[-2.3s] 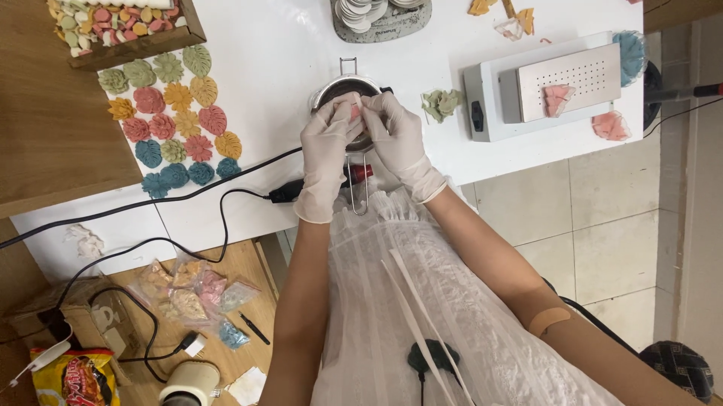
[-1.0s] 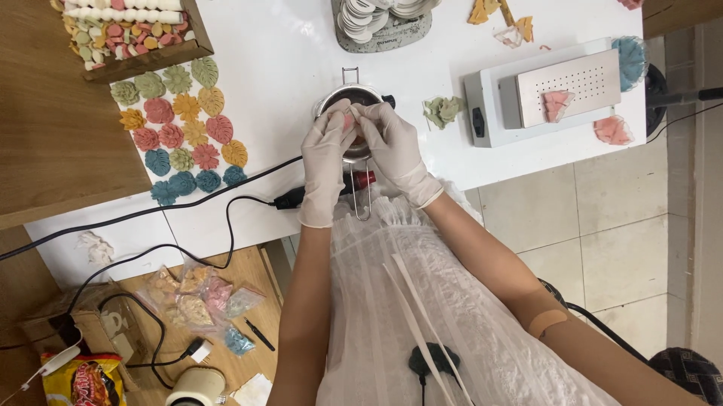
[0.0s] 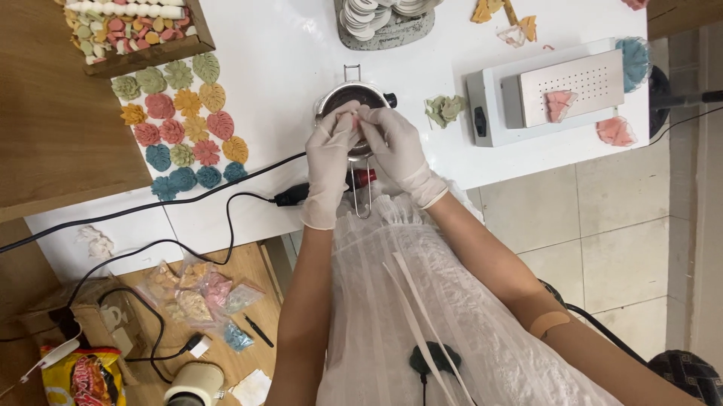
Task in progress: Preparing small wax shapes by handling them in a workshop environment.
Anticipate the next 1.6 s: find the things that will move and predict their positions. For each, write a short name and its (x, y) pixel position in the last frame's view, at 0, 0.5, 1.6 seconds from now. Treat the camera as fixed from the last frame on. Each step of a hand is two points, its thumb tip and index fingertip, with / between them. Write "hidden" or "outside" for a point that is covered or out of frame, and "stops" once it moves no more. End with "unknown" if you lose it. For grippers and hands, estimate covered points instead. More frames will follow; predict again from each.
small pink wax piece: (355, 118) (357, 120) (330, 132)
left hand: (344, 115)/(353, 104) (346, 117)/(353, 105) (316, 124)/(325, 112)
right hand: (365, 123)/(365, 118) (368, 116)/(369, 112) (351, 137)/(352, 130)

